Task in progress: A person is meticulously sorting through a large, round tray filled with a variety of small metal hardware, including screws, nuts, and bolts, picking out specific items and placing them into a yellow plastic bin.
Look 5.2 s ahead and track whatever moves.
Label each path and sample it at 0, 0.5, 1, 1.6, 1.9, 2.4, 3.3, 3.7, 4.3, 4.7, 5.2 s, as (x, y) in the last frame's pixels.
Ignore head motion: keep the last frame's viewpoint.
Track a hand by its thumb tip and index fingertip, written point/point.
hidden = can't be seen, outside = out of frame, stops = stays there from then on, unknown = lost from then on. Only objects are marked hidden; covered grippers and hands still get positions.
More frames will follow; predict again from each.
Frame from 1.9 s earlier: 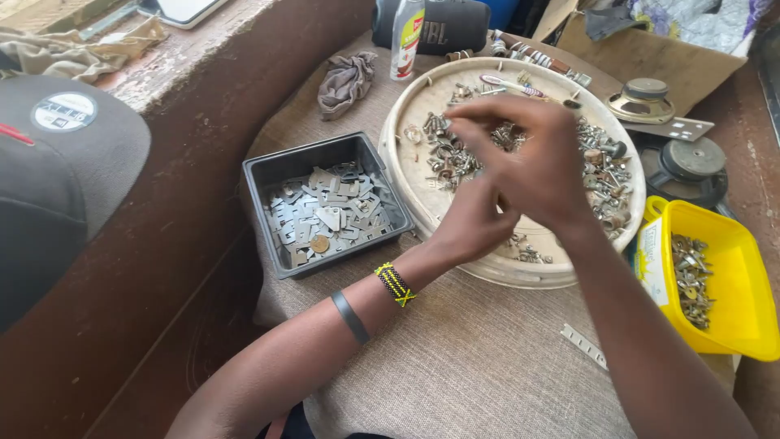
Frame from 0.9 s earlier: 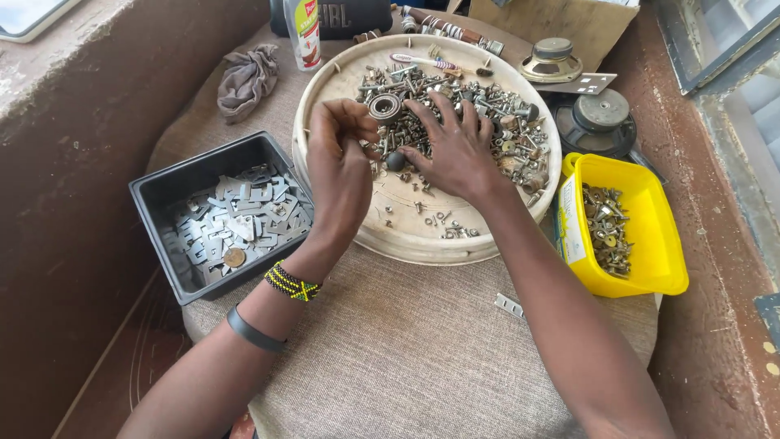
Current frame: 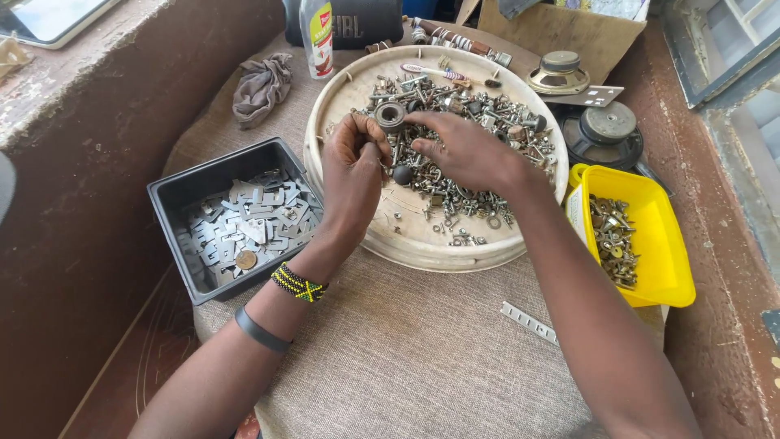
small square metal clip: hidden hidden hidden hidden hidden hidden hidden hidden hidden (464, 168) (441, 145)
left hand: (374, 152)/(387, 139) (397, 167)/(420, 159) (393, 165)/(419, 146) (388, 165)/(414, 142) (388, 165)/(410, 141) (395, 168)/(421, 145) (396, 163)/(424, 140) (397, 166)/(424, 149) (408, 171)/(432, 165) (440, 188)/(446, 171) (429, 163)/(428, 146)
right hand: (410, 141)/(408, 123) (433, 226)/(419, 186) (471, 184)/(454, 165) (464, 189)/(451, 178) (487, 193)/(466, 175) (467, 205)/(465, 161) (476, 186)/(464, 163) (457, 210)/(452, 202) (480, 215)/(472, 186) (463, 172)/(463, 141) (438, 148)/(434, 130)

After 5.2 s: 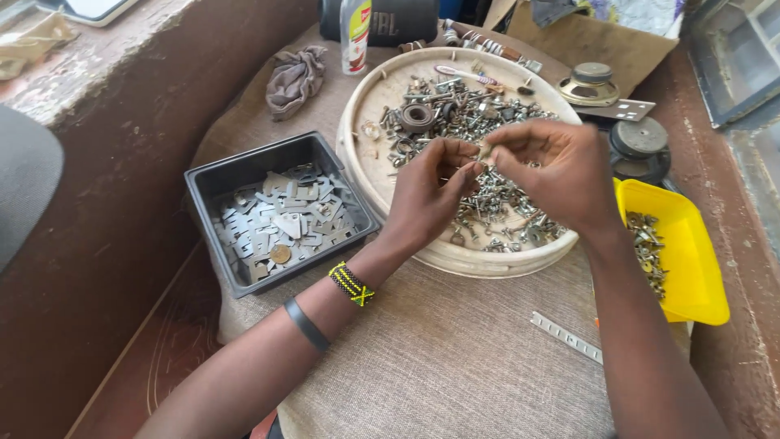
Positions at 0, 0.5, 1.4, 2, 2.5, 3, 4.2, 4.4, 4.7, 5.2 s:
handful of small screws: hidden hidden hidden hidden hidden hidden (465, 181) (467, 181) (468, 182) (481, 185)
small square metal clip: (485, 151) (423, 174) (311, 215) stops
small dark screw: hidden hidden hidden hidden hidden hidden hidden (497, 176) (519, 163) (692, 228)
left hand: (477, 169)/(476, 151) (455, 169)/(458, 173) (438, 155)/(467, 146) (442, 165)/(475, 159) (441, 161)/(469, 157) (448, 141)/(485, 152) (454, 161)/(484, 167) (458, 164)/(485, 164) (459, 161)/(495, 166) (475, 161)/(501, 170)
right hand: (493, 155)/(492, 137) (336, 179)/(310, 150) (488, 212)/(492, 176) (485, 214)/(475, 194) (498, 204)/(486, 201) (511, 190)/(502, 170) (518, 172)/(515, 149) (501, 184)/(500, 161) (525, 163)/(523, 157) (703, 226)/(704, 224)

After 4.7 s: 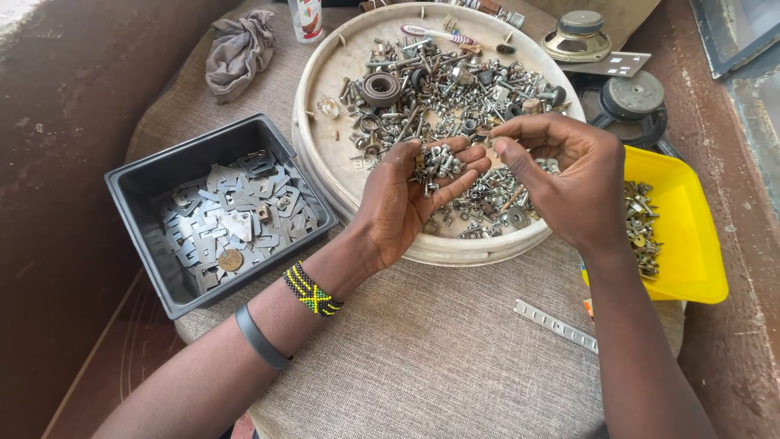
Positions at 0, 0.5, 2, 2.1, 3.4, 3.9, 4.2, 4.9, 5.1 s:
handful of small screws: (435, 166) (448, 168) (436, 163) (436, 165) (437, 166) (443, 168) (442, 172) (462, 170) (462, 170)
small dark screw: (490, 141) (689, 204) hidden hidden hidden hidden hidden hidden hidden
short silver screw: hidden hidden hidden hidden hidden (472, 188) (497, 195) (659, 243) hidden
left hand: (422, 142)/(465, 145) (439, 141)/(472, 150) (426, 141)/(455, 140) (424, 142)/(458, 136) (427, 147)/(458, 139) (435, 152)/(465, 144) (439, 154)/(468, 151) (459, 147)/(486, 151) (454, 150)/(485, 150)
right hand: (497, 141)/(495, 134) (701, 201)/(703, 199) (466, 175)/(470, 158) (467, 174)/(473, 162) (449, 186)/(454, 146) (464, 193)/(481, 186) (499, 204)/(507, 180) (673, 244)/(686, 241) (703, 257)/(691, 235)

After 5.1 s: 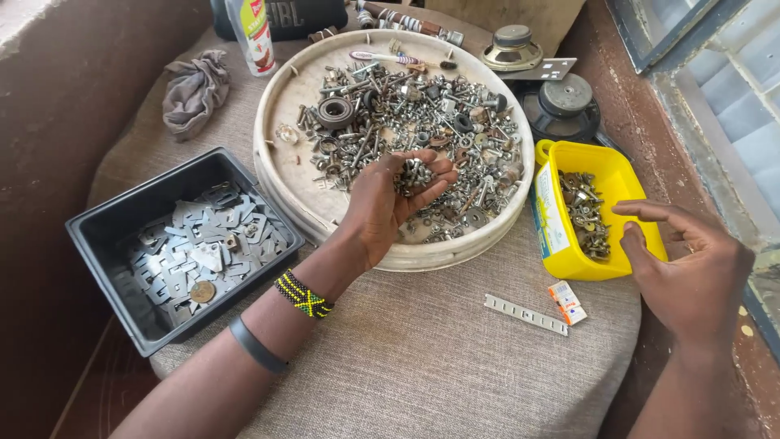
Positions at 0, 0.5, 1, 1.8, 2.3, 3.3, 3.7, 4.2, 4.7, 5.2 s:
rusty metal fitting: hidden hidden hidden hidden hidden hidden hidden hidden (406, 150) (263, 171)
left hand: (403, 158)/(431, 155) (397, 156)/(426, 149) (399, 155)/(430, 157) (407, 160)/(440, 157) (408, 156)/(438, 158) (403, 158)/(434, 159) (393, 146)/(438, 161) (362, 131)/(439, 149) (363, 130)/(404, 141) (400, 174)/(415, 150)
right hand: (638, 229)/(624, 210) (429, 188)/(423, 164) (430, 182)/(421, 163) (545, 194)/(545, 160) (612, 210)/(608, 195) (482, 190)/(481, 184) (612, 209)/(610, 203) (398, 186)/(390, 155) (390, 156)/(388, 139) (233, 181)/(195, 145)

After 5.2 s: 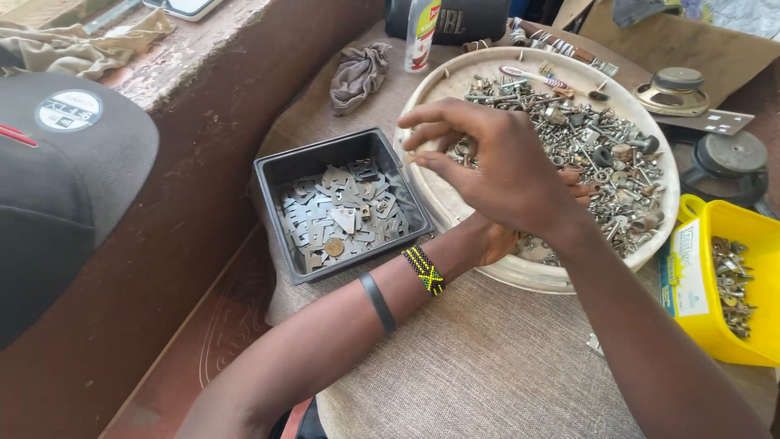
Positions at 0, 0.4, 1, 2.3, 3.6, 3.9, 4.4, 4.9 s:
handful of small screws: (544, 194) (539, 195) (546, 196) (566, 203) (558, 201) (565, 204) (570, 207) (558, 207)
rusty metal fitting: (408, 157) (360, 192) stops
left hand: (537, 191)/(553, 172) (545, 163)/(557, 165) (546, 152)/(555, 171) (575, 179)/(598, 190) (565, 167)/(596, 184) (573, 170)/(598, 191) (579, 171)/(602, 201) (571, 164)/(589, 187)
right hand: (416, 159)/(400, 121) (524, 162)/(518, 138) (566, 203)/(569, 183) (756, 289)/outside (657, 200)/(668, 204) outside (743, 261)/(752, 249) (579, 188)/(577, 178)

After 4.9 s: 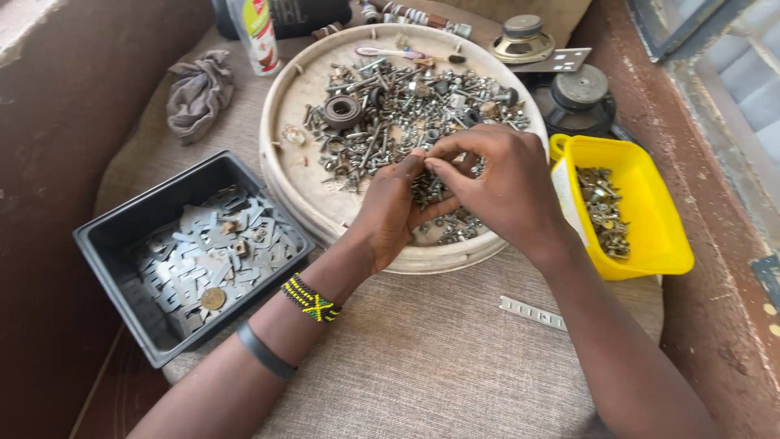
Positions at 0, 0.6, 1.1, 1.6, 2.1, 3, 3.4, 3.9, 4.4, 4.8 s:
small silver screw: hidden hidden hidden hidden (440, 174) (628, 207) hidden hidden hidden hidden
left hand: (425, 142)/(452, 159) (416, 149)/(443, 156) (447, 179)/(460, 160) (432, 156)/(457, 161) (426, 159)/(448, 158) (433, 160)/(459, 163) (435, 160)/(460, 163) (431, 159)/(447, 168) (434, 163)/(453, 167) (437, 159)/(461, 166)
right hand: (438, 165)/(430, 156) (451, 162)/(455, 156) (615, 200)/(624, 199) (516, 205)/(515, 196) (448, 184)/(452, 185) (643, 201)/(647, 201) (644, 210)/(653, 216) (450, 191)/(449, 167) (458, 192)/(458, 186) (561, 202)/(566, 203)

